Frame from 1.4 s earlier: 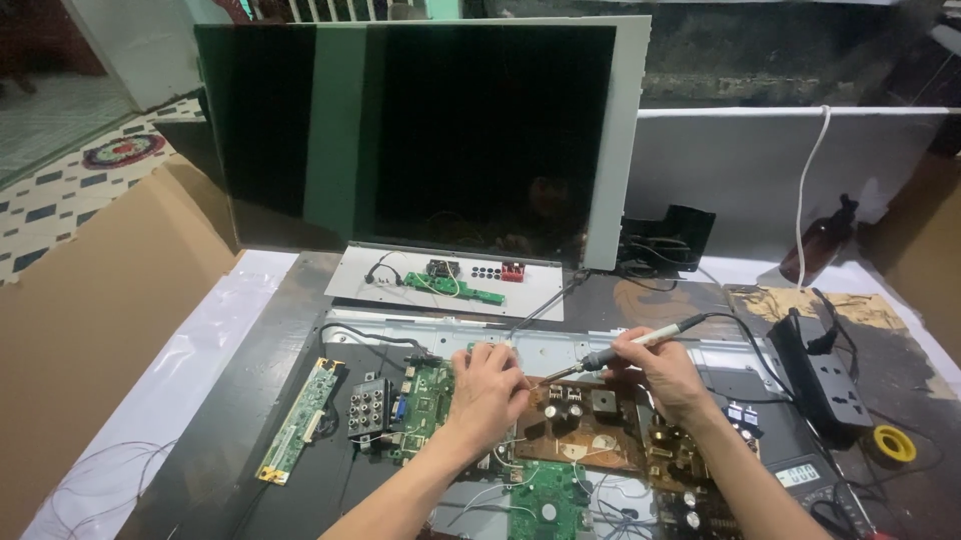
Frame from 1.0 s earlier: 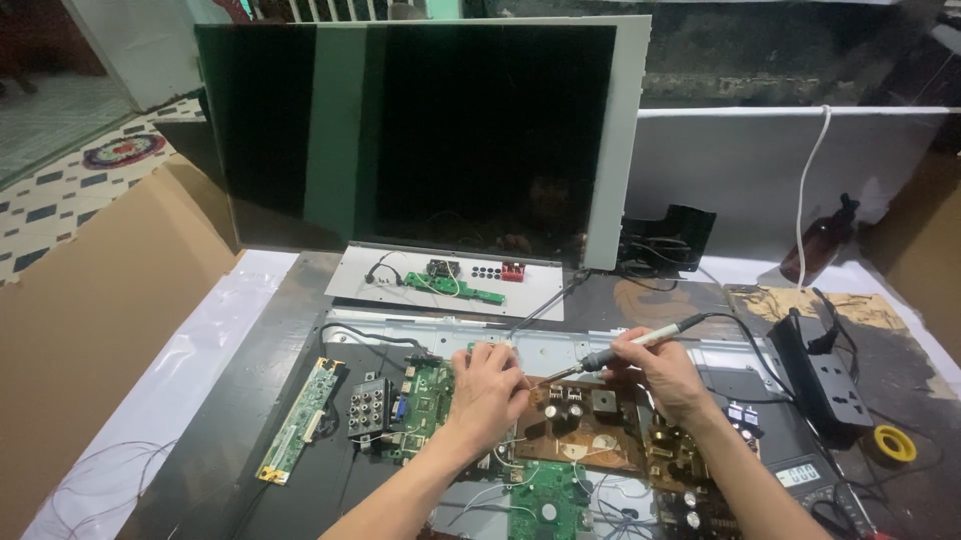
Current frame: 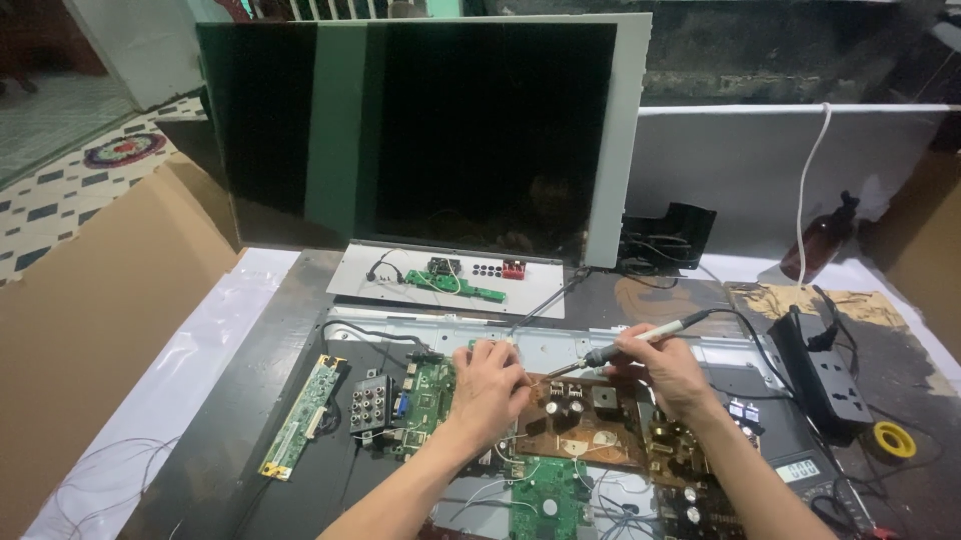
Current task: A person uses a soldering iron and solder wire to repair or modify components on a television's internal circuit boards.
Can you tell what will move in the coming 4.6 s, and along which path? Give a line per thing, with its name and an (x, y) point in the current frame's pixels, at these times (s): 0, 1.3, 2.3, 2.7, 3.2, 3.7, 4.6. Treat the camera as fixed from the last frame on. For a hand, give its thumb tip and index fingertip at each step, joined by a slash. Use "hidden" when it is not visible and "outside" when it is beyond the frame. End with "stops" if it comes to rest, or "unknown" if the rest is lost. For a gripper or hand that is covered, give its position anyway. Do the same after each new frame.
soldering iron with white and grey handle: (617, 348) (658, 477) (651, 494) (650, 495) (652, 493) (651, 494) (641, 494)
thin solder wire: (530, 384) (520, 462) (528, 477) (528, 478) (522, 477) (522, 476) (519, 464)
left hand: (528, 384)/(521, 391) (524, 465)/(515, 465) (525, 491)/(523, 481) (525, 487)/(525, 480) (521, 479)/(517, 485) (518, 479)/(514, 483) (509, 468)/(513, 464)
right hand: (618, 340)/(618, 342) (653, 476)/(644, 469) (640, 493)/(631, 480) (639, 492)/(633, 480) (642, 494)/(635, 481) (642, 492)/(635, 484) (630, 495)/(622, 481)

